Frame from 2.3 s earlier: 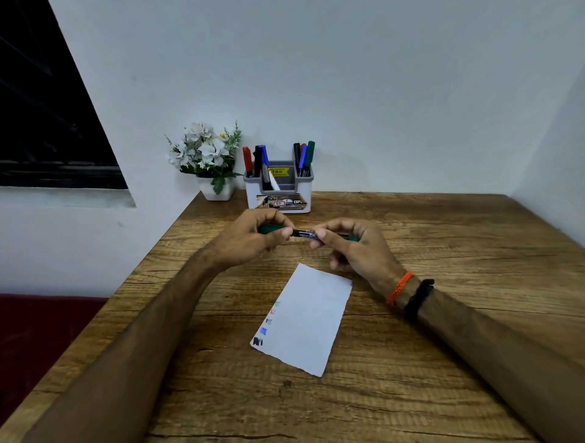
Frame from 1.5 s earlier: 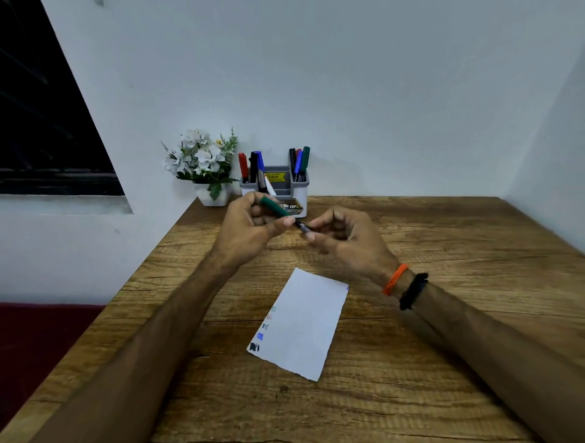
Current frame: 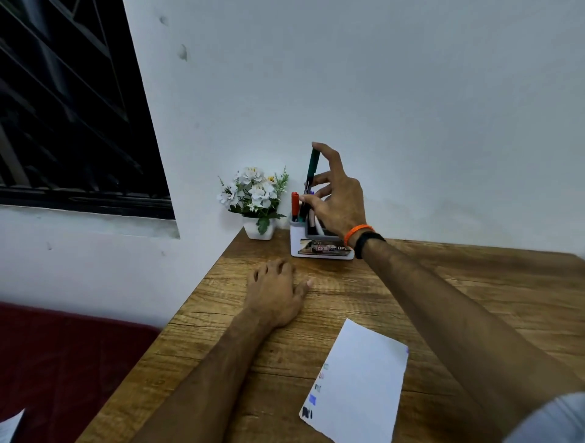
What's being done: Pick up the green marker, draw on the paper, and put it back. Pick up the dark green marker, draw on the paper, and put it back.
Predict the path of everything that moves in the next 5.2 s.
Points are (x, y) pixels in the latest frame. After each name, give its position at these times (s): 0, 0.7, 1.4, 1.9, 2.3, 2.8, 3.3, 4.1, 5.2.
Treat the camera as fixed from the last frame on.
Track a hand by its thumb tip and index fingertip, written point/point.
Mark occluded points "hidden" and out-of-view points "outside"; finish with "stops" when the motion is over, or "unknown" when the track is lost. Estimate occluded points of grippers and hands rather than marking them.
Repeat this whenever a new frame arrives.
green marker: (309, 183) (301, 206) (306, 206) stops
dark green marker: (357, 205) (357, 205) (357, 205) (353, 204) (353, 205) (359, 180) (345, 269) (365, 276) (369, 280)
dark green marker cap: (357, 199) (357, 199) (357, 199) (354, 199) (354, 199) (364, 161) (329, 257) (326, 285) (328, 290)
left hand: (309, 277)/(292, 266) (309, 277)/(292, 266) (333, 280)/(321, 264) (332, 279)/(320, 264) (332, 279)/(321, 264) (332, 280)/(320, 263) (339, 260)/(337, 256) (349, 289)/(345, 294) (357, 289)/(357, 292)
right hand: (301, 196)/(317, 143) (318, 209)/(302, 187) (359, 217)/(365, 204) (345, 212)/(357, 214) (342, 208)/(359, 211) (354, 174)/(363, 175) (336, 277)/(343, 270) (349, 275)/(347, 276) (353, 277)/(353, 286)

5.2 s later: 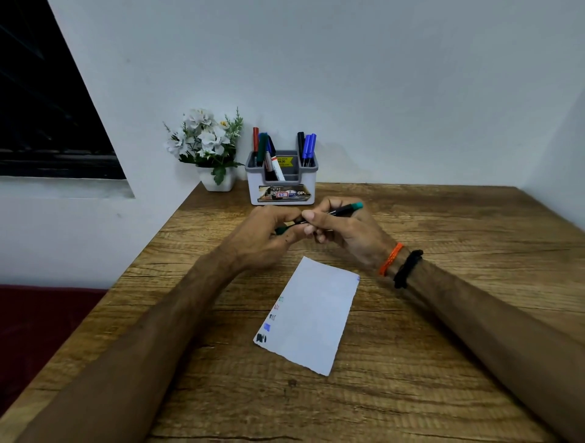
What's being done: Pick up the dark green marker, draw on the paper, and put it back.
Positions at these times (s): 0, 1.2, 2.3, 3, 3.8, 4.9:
dark green marker: (322, 216) (340, 251) (337, 260) (338, 262) (339, 260) (350, 245)
dark green marker cap: (283, 229) (273, 247) stops
left hand: (311, 225)/(313, 230) (295, 270)/(309, 261) (301, 272)/(311, 263) stops
right hand: (306, 214)/(308, 223) (304, 264)/(293, 267) (298, 278)/(294, 282) (299, 279)/(294, 285) (300, 277)/(296, 282) (308, 258)/(301, 262)

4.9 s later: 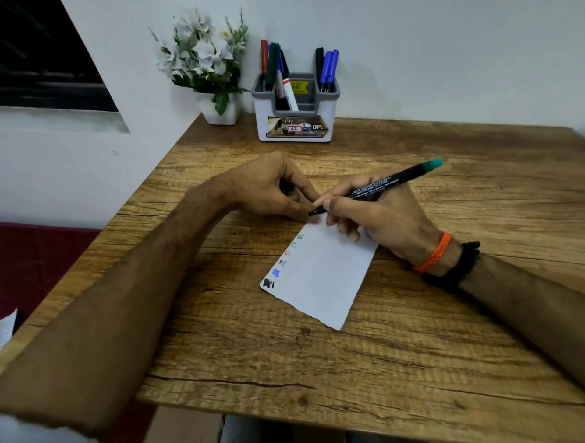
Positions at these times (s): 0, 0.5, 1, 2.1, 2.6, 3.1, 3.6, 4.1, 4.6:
dark green marker: (377, 186) (386, 167) (380, 158) (337, 160) (333, 162) (321, 143) (319, 141) (295, 82) (266, 18)
dark green marker cap: (286, 186) (289, 161) (293, 162) (291, 155) (293, 156) (293, 118) (309, 93) (296, 35) outside
left hand: (314, 218)/(327, 207) (299, 171)/(307, 162) (307, 170)/(314, 164) (309, 159)/(310, 155) (307, 159)/(308, 160) (307, 137)/(288, 108) (319, 120)/(284, 84) (286, 163)/(269, 148) (285, 161)/(268, 146)
right hand: (325, 200)/(317, 204) (334, 170)/(343, 174) (369, 147)/(343, 152) (348, 159)/(342, 157) (343, 161)/(340, 164) (330, 161)/(337, 139) (311, 164)/(313, 53) (287, 105)/(295, 2) (261, 40)/outside

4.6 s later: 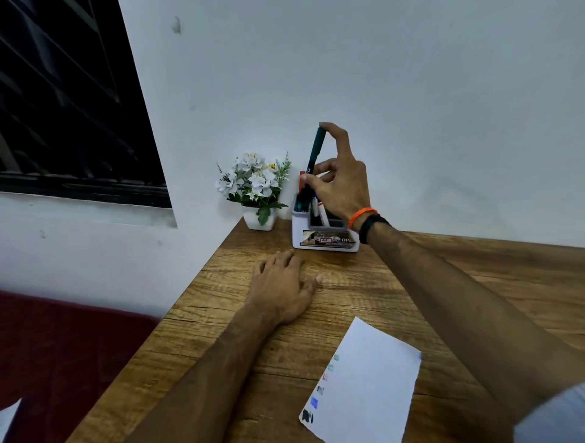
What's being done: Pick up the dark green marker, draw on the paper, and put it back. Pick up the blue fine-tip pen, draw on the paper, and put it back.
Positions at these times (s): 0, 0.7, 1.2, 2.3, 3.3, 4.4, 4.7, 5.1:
dark green marker: (311, 167) (300, 195) stops
blue fine-tip pen: (361, 198) (361, 198) (361, 198) (373, 172) (373, 263) (381, 274) (394, 275) (406, 297)
dark green marker cap: (317, 145) (301, 190) stops
blue pen cap: (363, 193) (363, 193) (363, 193) (382, 147) hidden (332, 285) (315, 287) (319, 293)
left hand: (319, 272)/(302, 254) (320, 273)/(303, 256) (342, 275)/(328, 258) (343, 274)/(328, 255) (344, 279)/(345, 278) (374, 286)/(366, 283) (353, 305)/(339, 277) (347, 309)/(347, 298)
right hand: (305, 178)/(324, 124) (322, 191)/(319, 169) (365, 203)/(368, 194) (371, 160)/(379, 153) (366, 267)/(363, 261) (365, 272)/(367, 279) (369, 265)/(381, 272) (367, 295)/(352, 304)

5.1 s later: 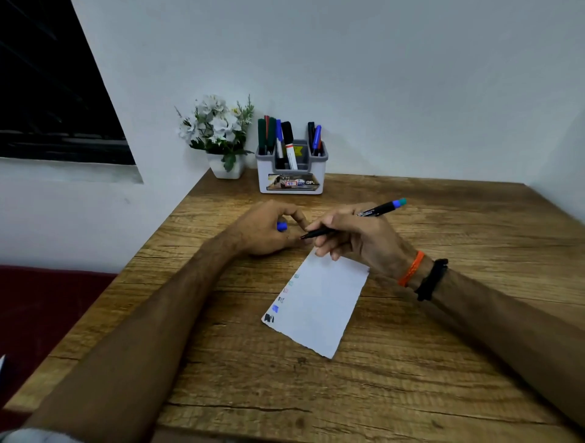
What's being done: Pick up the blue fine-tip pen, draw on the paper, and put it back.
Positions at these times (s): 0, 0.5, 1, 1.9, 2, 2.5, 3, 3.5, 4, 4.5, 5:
blue fine-tip pen: (355, 218) (353, 233) (349, 241) (349, 242) (349, 243) (351, 241) (351, 241) (351, 242) (356, 235) (344, 229) (345, 229)
left hand: (307, 238)/(308, 230) (305, 251)/(320, 243) (311, 252)/(327, 242) (311, 253)/(321, 246) stops
right hand: (321, 219)/(309, 228) (310, 247)/(307, 249) (313, 255)/(311, 258) (312, 256)/(309, 259) (313, 257)/(309, 260) (314, 257)/(308, 259) (313, 257)/(309, 259) (313, 257)/(309, 261) (314, 249)/(310, 251) stops

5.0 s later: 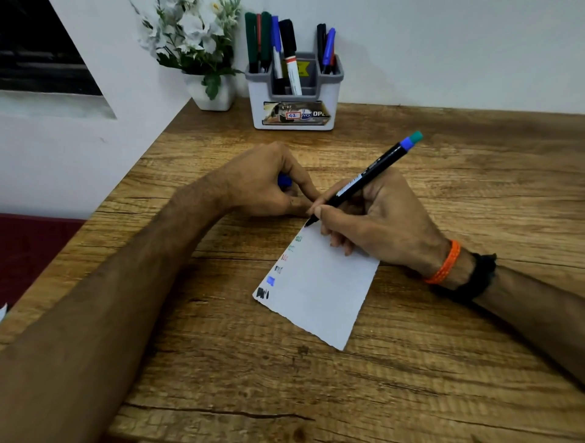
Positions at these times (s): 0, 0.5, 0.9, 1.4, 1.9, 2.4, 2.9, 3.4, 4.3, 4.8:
blue fine-tip pen: (364, 178) (367, 179) (366, 183) (368, 181) (400, 152) (399, 148) (394, 150) (351, 154) (345, 138) (325, 135)
blue pen cap: (284, 181) (285, 181) (285, 182) (285, 182) (279, 165) (302, 154) (301, 158) (299, 153) (296, 121) (327, 77)
left hand: (318, 209)/(333, 205) (319, 210)/(328, 205) (318, 208)/(329, 203) (320, 210)/(328, 205) (313, 186)/(321, 167) (306, 167)/(319, 157) (312, 166)/(317, 157) (313, 156)/(320, 152) (319, 126)/(314, 106) (337, 108)/(296, 62)
right hand: (316, 207)/(315, 213) (319, 209)/(316, 213) (319, 213)/(314, 216) (319, 211)/(316, 214) (349, 161)/(334, 176) (361, 147)/(361, 152) (361, 146)/(357, 147) (367, 138)/(354, 147) (358, 145)/(356, 138) (314, 165)/(329, 30)

